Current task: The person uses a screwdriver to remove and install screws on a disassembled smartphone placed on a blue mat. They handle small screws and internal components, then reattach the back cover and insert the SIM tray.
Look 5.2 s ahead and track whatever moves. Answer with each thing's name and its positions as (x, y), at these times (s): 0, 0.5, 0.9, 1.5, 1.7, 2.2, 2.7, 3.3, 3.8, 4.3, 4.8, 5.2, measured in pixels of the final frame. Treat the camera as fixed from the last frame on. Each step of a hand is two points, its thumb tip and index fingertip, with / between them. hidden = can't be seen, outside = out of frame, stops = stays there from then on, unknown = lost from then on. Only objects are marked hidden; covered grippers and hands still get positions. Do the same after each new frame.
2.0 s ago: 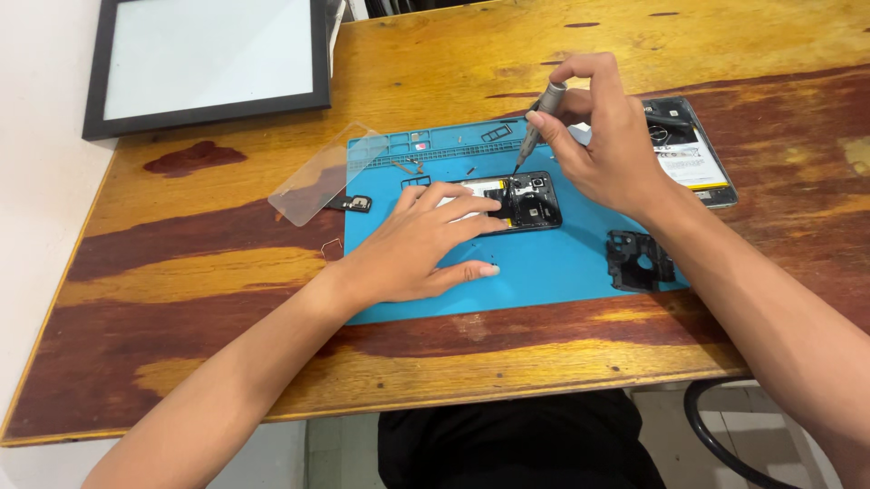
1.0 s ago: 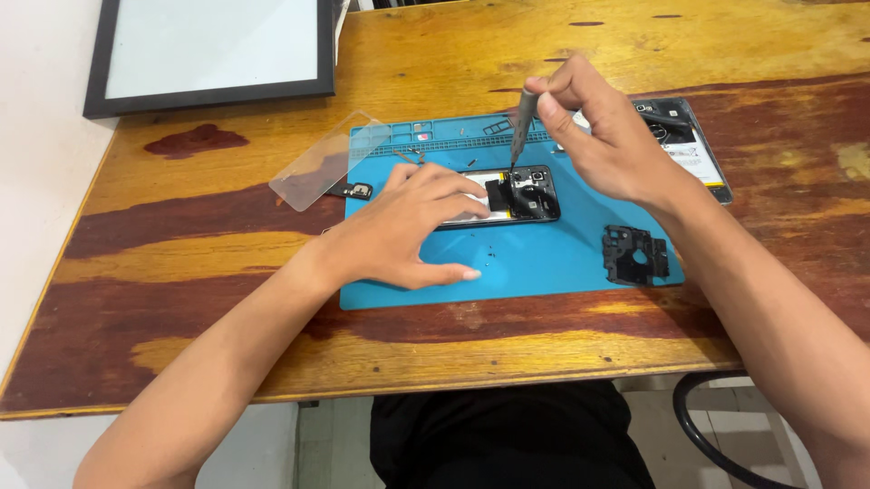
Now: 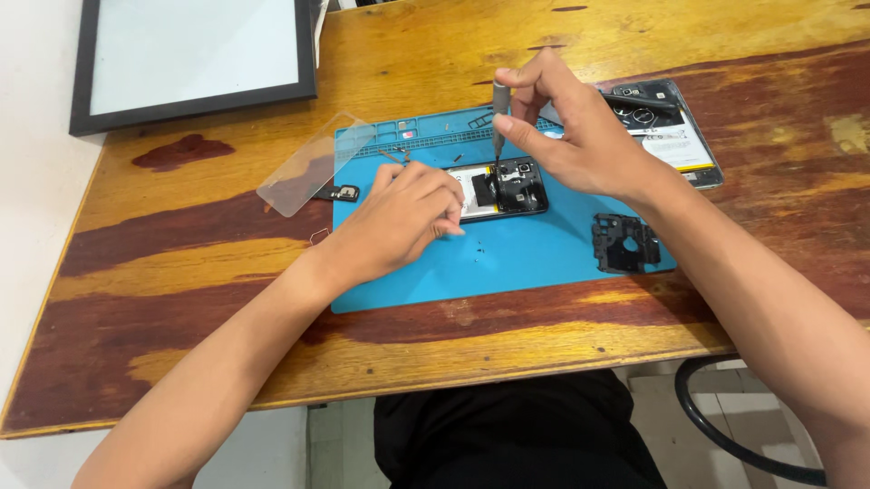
gray precision screwdriver: (500, 117) (498, 117) (496, 116) (525, 94) (520, 98) (495, 125) (455, 163) stops
left hand: (457, 232)/(448, 223) (459, 213)/(448, 211) (451, 249)/(453, 228) (445, 205)/(438, 203) (443, 186)/(433, 194) (416, 147)/(416, 178) (393, 135)/(397, 168) (393, 135)/(396, 171) (394, 135)/(402, 168) (396, 137)/(398, 171) (394, 134)/(405, 166) (394, 135)/(407, 167)
right hand: (499, 127)/(509, 95) (493, 130)/(504, 86) (495, 137)/(504, 84) (521, 96)/(547, 52) (515, 103)/(541, 58) (499, 134)/(541, 100) (463, 173)/(502, 153) stops

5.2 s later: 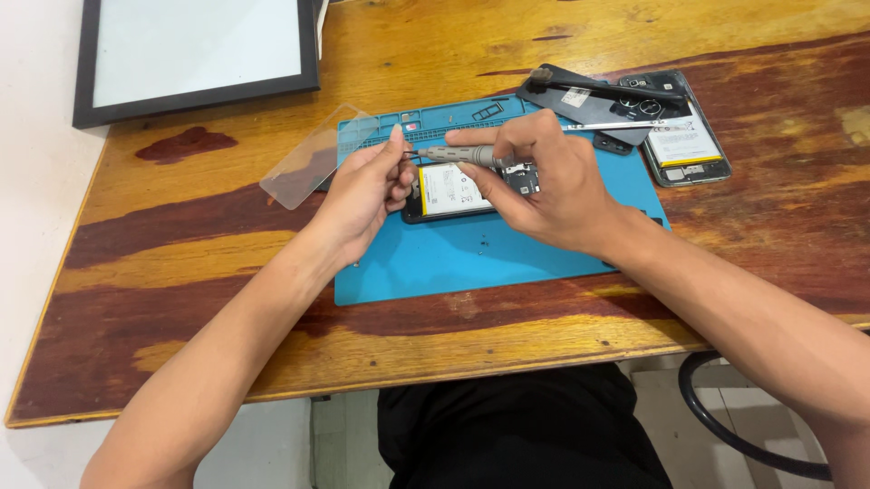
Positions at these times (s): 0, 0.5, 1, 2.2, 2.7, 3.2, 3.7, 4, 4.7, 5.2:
gray precision screwdriver: (461, 155) (463, 154) (471, 133) (431, 103) (439, 78) (438, 78) (436, 81) (435, 82) (424, 136) (421, 138)
left hand: (397, 128)/(410, 161) (397, 128)/(410, 163) (402, 125)/(410, 162) (425, 176)/(426, 176) (406, 153)/(417, 158) (404, 150)/(416, 157) (402, 150)/(414, 155) (405, 152)/(414, 155) (416, 166)/(422, 191) (414, 160)/(423, 191)
right hand: (467, 165)/(503, 146) (470, 166)/(508, 145) (477, 144)/(514, 114) (433, 100)/(437, 43) (445, 75)/(470, 12) (445, 77)/(474, 15) (442, 82)/(470, 22) (440, 86)/(462, 26) (422, 145)/(413, 97) (422, 148)/(410, 99)

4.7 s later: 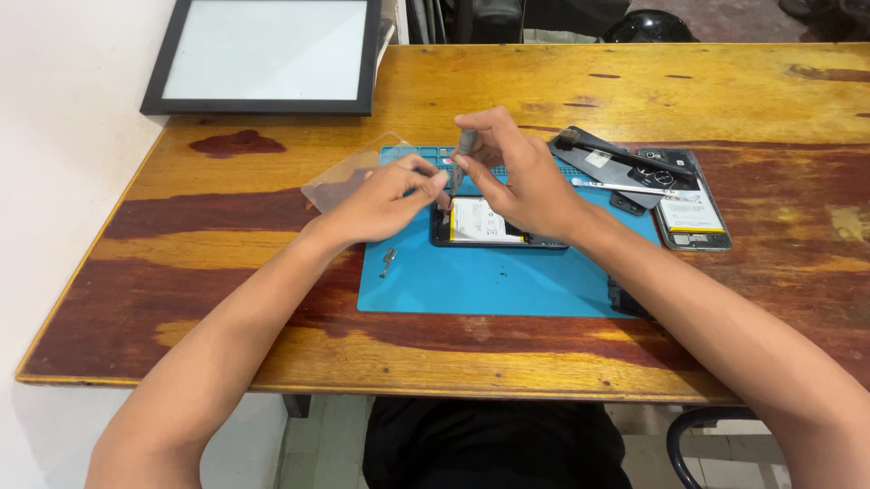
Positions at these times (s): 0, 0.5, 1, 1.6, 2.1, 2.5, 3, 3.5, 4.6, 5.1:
gray precision screwdriver: (462, 158) (459, 159) (448, 158) (451, 157) (443, 163) (443, 163) (460, 153) (459, 158) (476, 133) (461, 151)
left hand: (445, 185)/(444, 209) (445, 179)/(445, 209) (426, 222)/(441, 210) (446, 238)/(440, 206) (446, 239)/(439, 208) (447, 238)/(441, 207) (441, 229)/(443, 204) (434, 207)/(440, 198) (440, 214)/(441, 206) (425, 272)/(439, 203)
right hand: (458, 165)/(460, 123) (457, 168)/(456, 125) (451, 170)/(440, 126) (451, 166)/(448, 128) (452, 176)/(433, 132) (446, 179)/(434, 133) (443, 174)/(460, 127) (435, 171)/(446, 124) (463, 138)/(478, 97) (448, 165)/(457, 121)

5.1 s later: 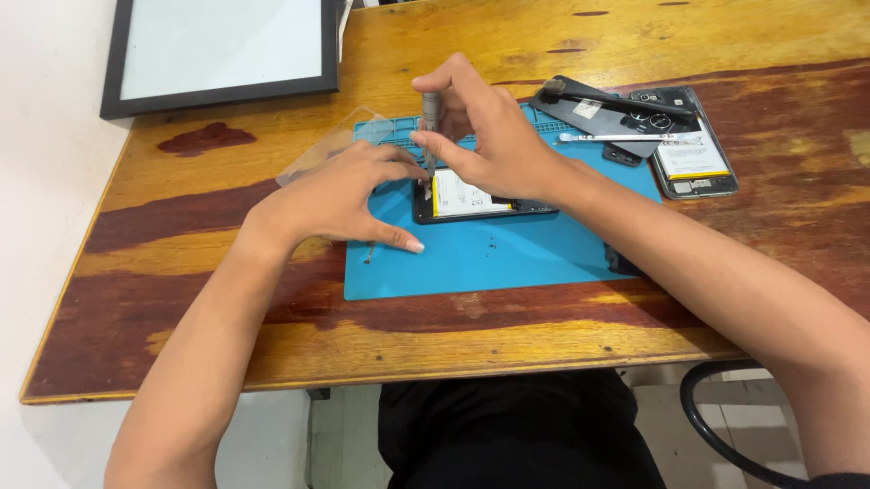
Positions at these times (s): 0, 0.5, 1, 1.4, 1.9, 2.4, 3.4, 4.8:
gray precision screwdriver: (431, 124) (424, 135) (413, 142) (420, 141) (410, 143) (414, 144) (408, 146) (516, 88)
left hand: (413, 258)/(421, 182) (416, 252)/(417, 182) (415, 250)/(418, 178) (418, 249)/(415, 180) (420, 245)/(417, 174) (418, 245)/(419, 179) (419, 221)/(439, 225) (450, 164)/(449, 182)
right hand: (419, 141)/(422, 90) (414, 152)/(414, 104) (409, 162)/(400, 112) (421, 149)/(408, 113) (403, 169)/(386, 116) (415, 169)/(389, 112) (414, 173)/(384, 124) (516, 94)/(515, 43)

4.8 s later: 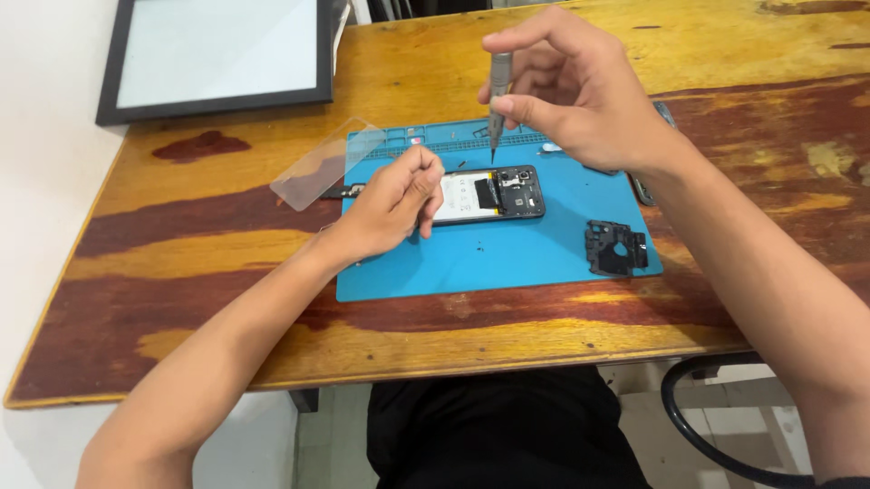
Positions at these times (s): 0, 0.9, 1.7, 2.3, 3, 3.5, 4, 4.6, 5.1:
gray precision screwdriver: (499, 95) (510, 87) (510, 92) (512, 111) (504, 125) (495, 138) (499, 133) (498, 132) (511, 124)
left hand: (438, 169)/(436, 187) (460, 120)/(468, 146) (471, 135)/(476, 153) (490, 180)/(499, 174) (482, 193)/(497, 186) (475, 190)/(487, 169) (482, 235)/(473, 197) (473, 235)/(481, 206) (465, 266)/(474, 239)
right hand: (499, 101)/(497, 53) (514, 92)/(536, 54) (515, 98)/(531, 54) (509, 114)/(512, 73) (499, 131)/(497, 92) (499, 137)/(483, 108) (511, 126)/(495, 100) (511, 147)/(491, 100) (510, 125)/(518, 88)

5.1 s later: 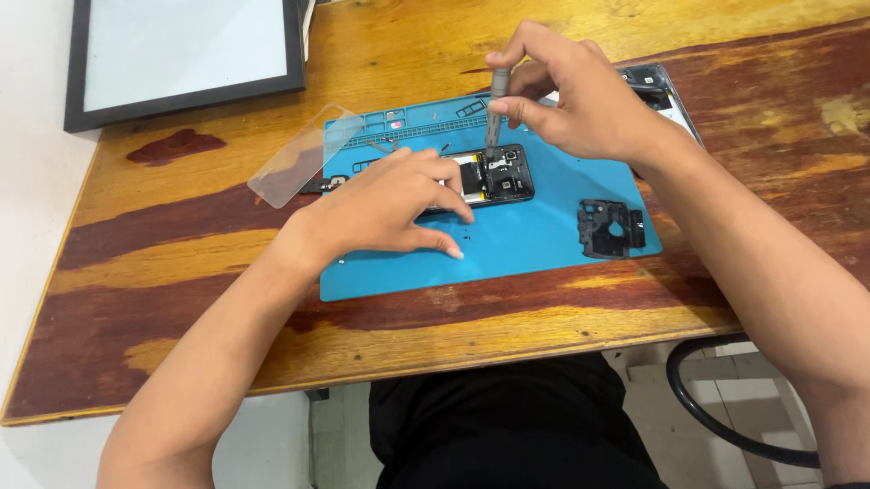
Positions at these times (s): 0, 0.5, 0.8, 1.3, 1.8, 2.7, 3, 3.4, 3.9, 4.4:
gray precision screwdriver: (496, 103) (503, 91) (506, 79) (493, 70) (491, 72) (499, 90) (496, 87) (431, 119) (392, 121) (386, 129)
left hand: (456, 257)/(465, 228) (467, 239)/(465, 232) (469, 203)/(466, 204) (444, 122)/(447, 150) (446, 122)/(450, 152) (449, 126)/(483, 165) (410, 97)/(460, 128) (393, 173)/(367, 167) (389, 185)/(349, 178) (386, 179)/(345, 178)
right hand: (495, 105)/(502, 64) (504, 94)/(513, 49) (507, 76)/(521, 27) (503, 67)/(532, 24) (501, 70)/(528, 30) (498, 85)/(506, 40) (496, 82)/(504, 32) (435, 113)/(434, 61) (394, 120)/(390, 75) (387, 130)/(386, 94)

